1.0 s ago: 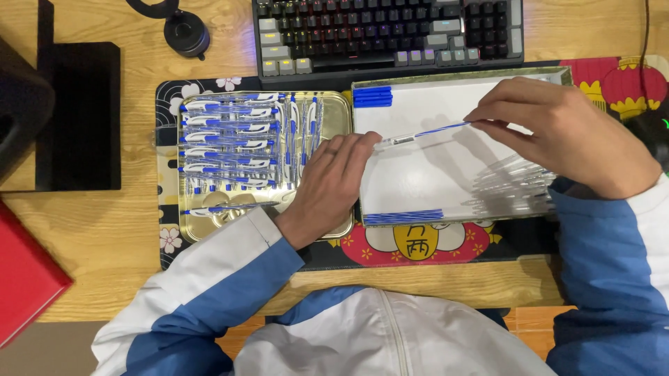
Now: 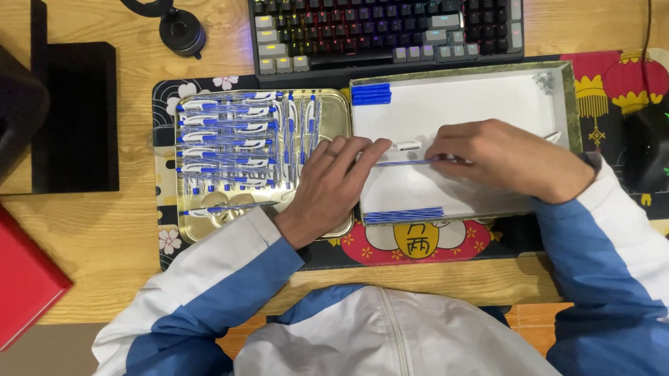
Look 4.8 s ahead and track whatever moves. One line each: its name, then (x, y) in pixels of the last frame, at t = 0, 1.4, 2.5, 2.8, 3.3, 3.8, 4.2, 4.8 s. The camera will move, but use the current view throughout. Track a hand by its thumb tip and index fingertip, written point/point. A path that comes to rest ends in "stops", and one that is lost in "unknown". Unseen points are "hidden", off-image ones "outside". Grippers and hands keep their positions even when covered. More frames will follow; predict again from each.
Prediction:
thin blue pen refill: (406, 163) (399, 212) hidden hidden hidden hidden hidden hidden
clear pen barrel with white clip: (395, 146) (401, 153) (407, 163) stops
left hand: (362, 155)/(385, 140) (365, 160)/(390, 151) (380, 171)/(399, 163) (377, 168)/(399, 157) (374, 165)/(398, 154) (373, 165)/(397, 152) stops
right hand: (434, 170)/(426, 160) (400, 211)/(395, 201) (431, 165)/(425, 157) (526, 94)/(522, 92) (574, 80)/(578, 87) (567, 74)/(579, 82) (564, 72)/(574, 80) (448, 175)/(439, 149)

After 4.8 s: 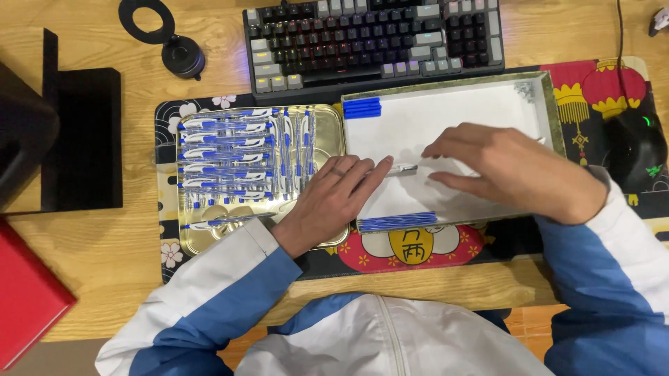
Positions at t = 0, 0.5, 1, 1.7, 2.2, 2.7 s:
clear pen barrel with white clip: (399, 169) (421, 170) (489, 135) (486, 137) (490, 160) (487, 160)
left hand: (361, 177)/(386, 160) (383, 187)/(393, 165) (373, 184)/(387, 157) stops
right hand: (435, 180)/(426, 156) (441, 172)/(441, 158) (509, 150)/(504, 134) (514, 137)/(511, 131) (518, 148)/(520, 156) (507, 162)/(507, 154)

